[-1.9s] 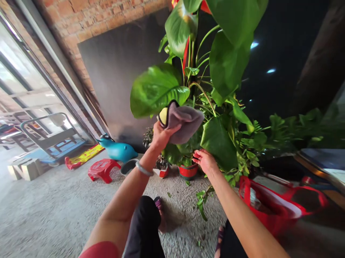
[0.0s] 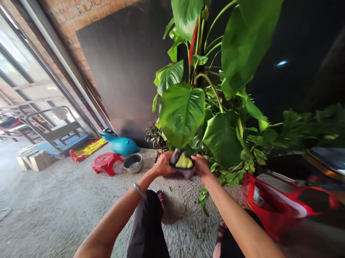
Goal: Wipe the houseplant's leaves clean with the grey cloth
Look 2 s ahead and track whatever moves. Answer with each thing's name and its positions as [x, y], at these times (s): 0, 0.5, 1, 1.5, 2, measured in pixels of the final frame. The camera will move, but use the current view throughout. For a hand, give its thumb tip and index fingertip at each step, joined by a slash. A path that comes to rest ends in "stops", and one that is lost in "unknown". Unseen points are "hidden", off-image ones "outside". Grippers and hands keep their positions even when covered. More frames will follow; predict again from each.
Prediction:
grey and yellow cloth: [182, 163] [182, 161] [183, 141] [185, 178] [199, 163]
right hand: [189, 155]/[194, 156] [191, 156]/[195, 156] [181, 157]/[186, 159] [213, 171]/[217, 171] [220, 154]/[219, 156]

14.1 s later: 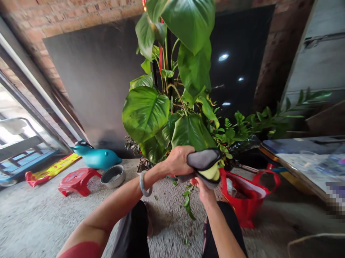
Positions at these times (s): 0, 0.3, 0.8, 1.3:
grey and yellow cloth: [205, 166] [215, 120] [193, 147] [189, 178]
left hand: [193, 163]/[193, 157] [202, 130]/[207, 122] [181, 153]/[180, 147] [180, 189]/[184, 180]

